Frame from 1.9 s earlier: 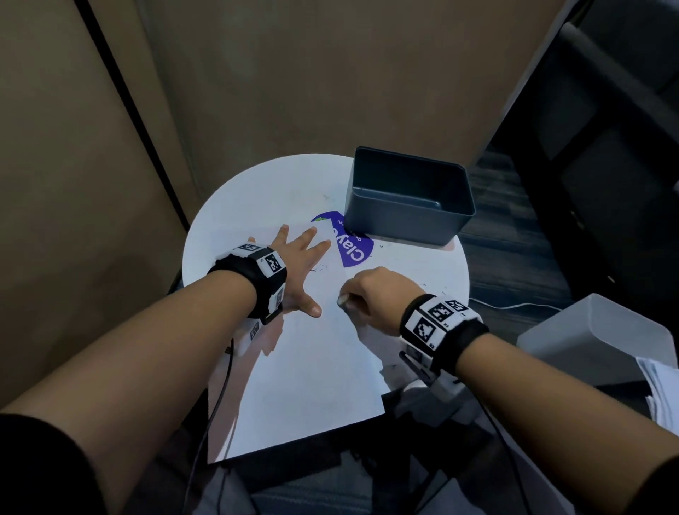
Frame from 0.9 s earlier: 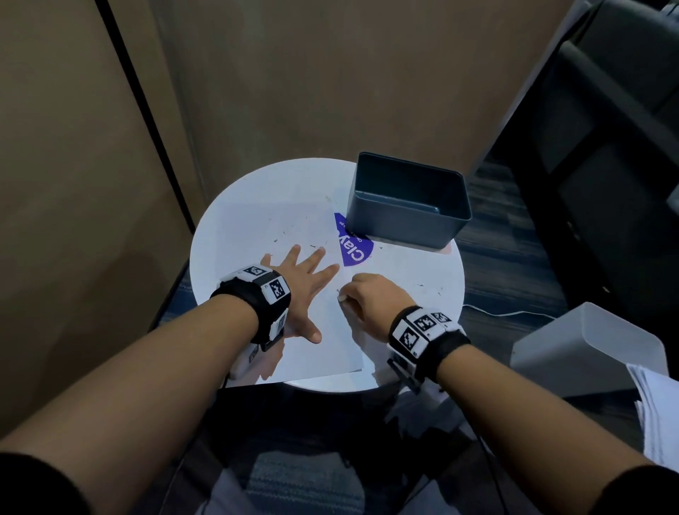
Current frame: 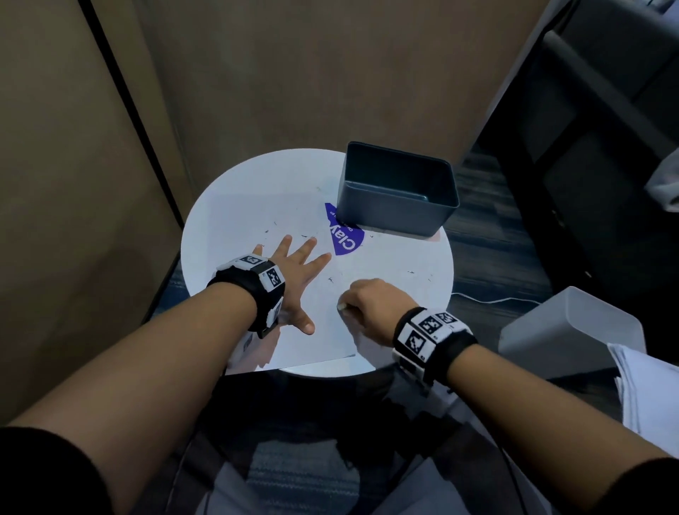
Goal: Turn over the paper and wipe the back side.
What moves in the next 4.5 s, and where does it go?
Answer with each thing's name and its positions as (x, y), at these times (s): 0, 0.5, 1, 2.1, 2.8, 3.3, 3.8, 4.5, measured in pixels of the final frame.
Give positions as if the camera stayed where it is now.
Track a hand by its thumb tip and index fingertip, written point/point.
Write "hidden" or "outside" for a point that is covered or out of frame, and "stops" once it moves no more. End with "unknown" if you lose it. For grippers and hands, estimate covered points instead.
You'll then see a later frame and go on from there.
white sheet of paper: (274, 278) (274, 278) (274, 278) (274, 278) (274, 278) (274, 278) (291, 294) (288, 278)
small white eraser: (342, 307) (343, 332) (350, 346) (331, 322) (335, 332) (337, 352) (372, 315) (307, 302)
left hand: (314, 332)/(327, 253) (317, 334)/(329, 254) (318, 336)/(329, 254) (314, 333)/(326, 253) (314, 332)/(328, 252) (314, 337)/(326, 256) (329, 302)/(319, 251) (309, 321)/(314, 304)
right hand: (348, 310)/(345, 314) (351, 340)/(353, 345) (358, 356)/(357, 361) (342, 329)/(344, 335) (341, 338)/(338, 338) (340, 352)/(338, 357) (378, 310)/(375, 318) (332, 333)/(338, 285)

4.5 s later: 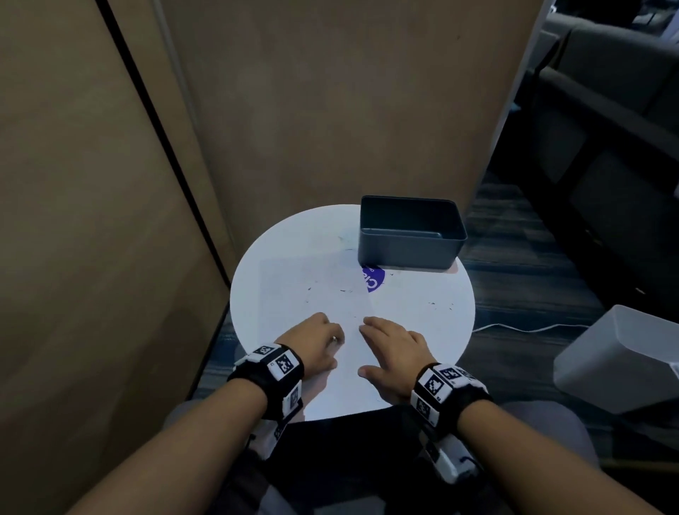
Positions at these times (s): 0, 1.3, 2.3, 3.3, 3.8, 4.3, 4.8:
small white eraser: (335, 339) (289, 320) hidden hidden hidden hidden hidden
left hand: (338, 357)/(342, 341) (288, 322)/(293, 320) (322, 296)/(325, 293) (325, 302)/(322, 300) (324, 303)/(325, 301) (318, 331)/(321, 330) (319, 317)/(320, 312)
right hand: (359, 366)/(362, 322) (339, 367)/(354, 306) (327, 353)/(331, 295) (328, 350)/(330, 293) (328, 350)/(331, 293) (346, 365)/(329, 296) (346, 370)/(327, 297)

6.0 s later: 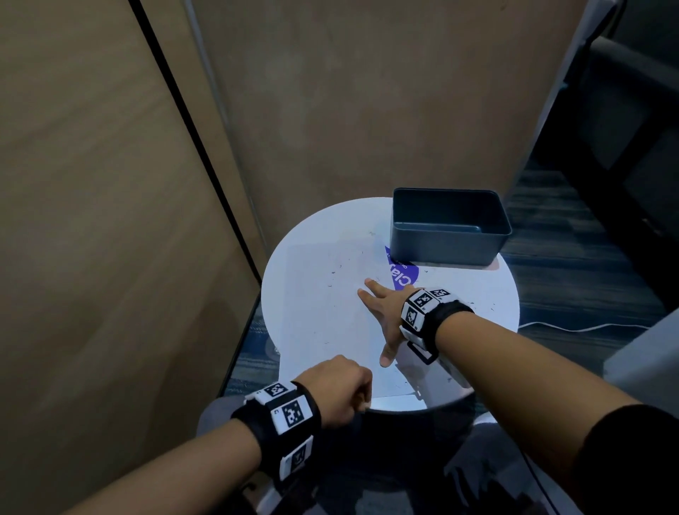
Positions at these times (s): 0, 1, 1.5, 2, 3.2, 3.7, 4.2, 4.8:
small white eraser: hidden (355, 350) (366, 288) (371, 296) (372, 307) (363, 307) (365, 316) (374, 340)
left hand: (351, 395)/(364, 397) (338, 324)/(333, 306) (357, 344)/(359, 280) (358, 347)/(365, 281) (355, 352)/(365, 280) stops
right hand: (386, 367)/(359, 291) (359, 351)/(360, 342) (362, 284)/(365, 281) (369, 293)/(369, 292) (379, 304)/(374, 307) (369, 306)/(365, 309) (372, 313)/(372, 317) (383, 339)/(376, 342)

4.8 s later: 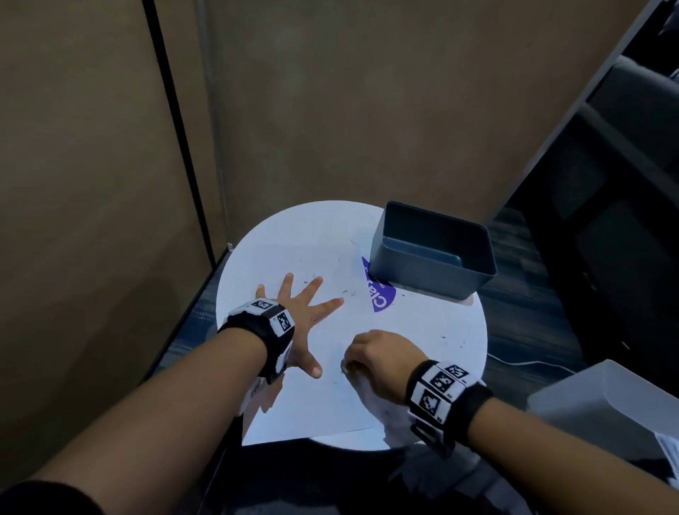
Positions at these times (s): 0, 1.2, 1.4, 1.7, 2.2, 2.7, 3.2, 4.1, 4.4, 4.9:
small white eraser: (345, 367) (346, 360) (338, 335) (349, 391) (360, 426) (362, 407) (355, 381) (352, 362) (357, 403) (344, 408)
right hand: (355, 368)/(346, 369) (352, 362)/(350, 361) (344, 338)/(342, 337) (359, 389)/(350, 393) (372, 425)/(365, 429) (377, 414)/(370, 420) (367, 384)/(363, 386) (357, 364)/(355, 363) (365, 409)/(365, 415) (359, 415)/(353, 422)

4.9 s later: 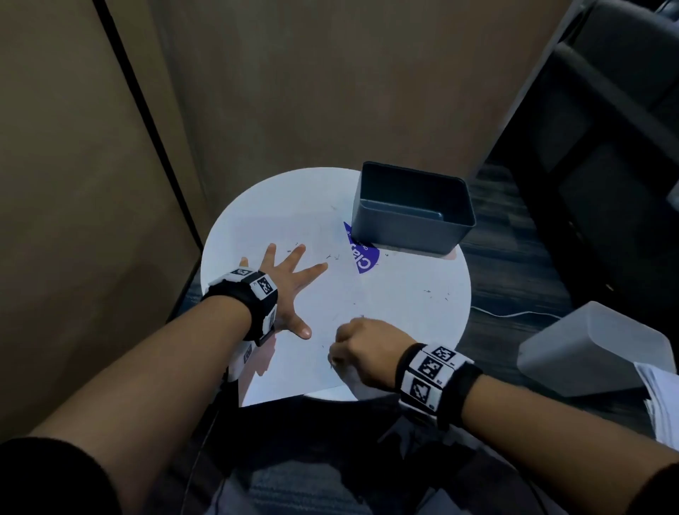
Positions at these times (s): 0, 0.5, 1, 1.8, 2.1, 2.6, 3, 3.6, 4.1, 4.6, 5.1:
small white eraser: (332, 361) (332, 373) (332, 349) (366, 361) (358, 338) (346, 287) (350, 277) (338, 272) (342, 307) (349, 312) (368, 355)
right hand: (346, 365)/(342, 373) (345, 370)/(346, 379) (339, 351)/(335, 354) (372, 364)/(368, 362) (367, 343)/(363, 345) (352, 287)/(348, 286) (352, 279)/(348, 278) (340, 273)/(336, 272) (347, 312)/(343, 310) (353, 317)/(350, 318) (376, 354)/(372, 364)

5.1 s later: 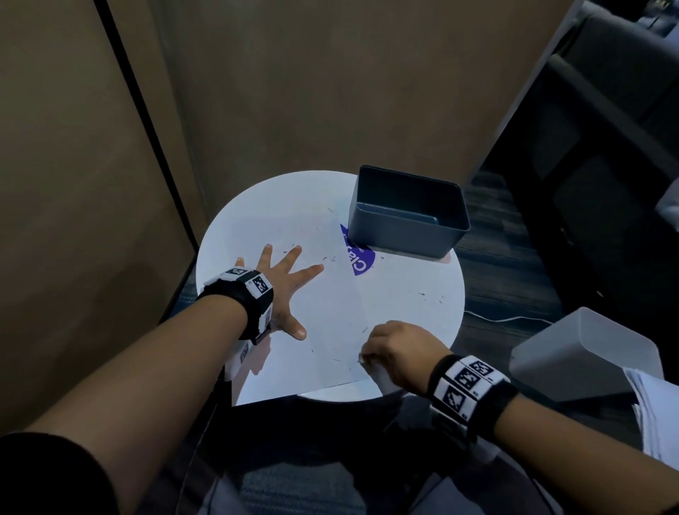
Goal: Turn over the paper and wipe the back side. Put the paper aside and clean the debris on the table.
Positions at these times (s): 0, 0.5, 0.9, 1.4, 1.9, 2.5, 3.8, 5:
white sheet of paper: (296, 301) (296, 301) (296, 301) (296, 301) (296, 301) (296, 301) (296, 301) (268, 277)
small white eraser: (363, 360) (362, 374) (338, 372) (337, 333) (316, 351) (328, 345) (392, 324) hidden
left hand: (309, 343)/(320, 265) (310, 347)/(321, 269) (307, 342)/(322, 267) (301, 310)/(309, 262) (293, 327)/(303, 270) (294, 325)/(303, 268) (278, 268)/(278, 254) (188, 302)/(182, 308)
right hand: (372, 359)/(367, 369) (369, 374)/(365, 381) (345, 371)/(342, 376) (341, 333)/(338, 332) (325, 353)/(322, 360) (333, 347)/(327, 349) (398, 328)/(393, 323) (369, 316)/(367, 308)

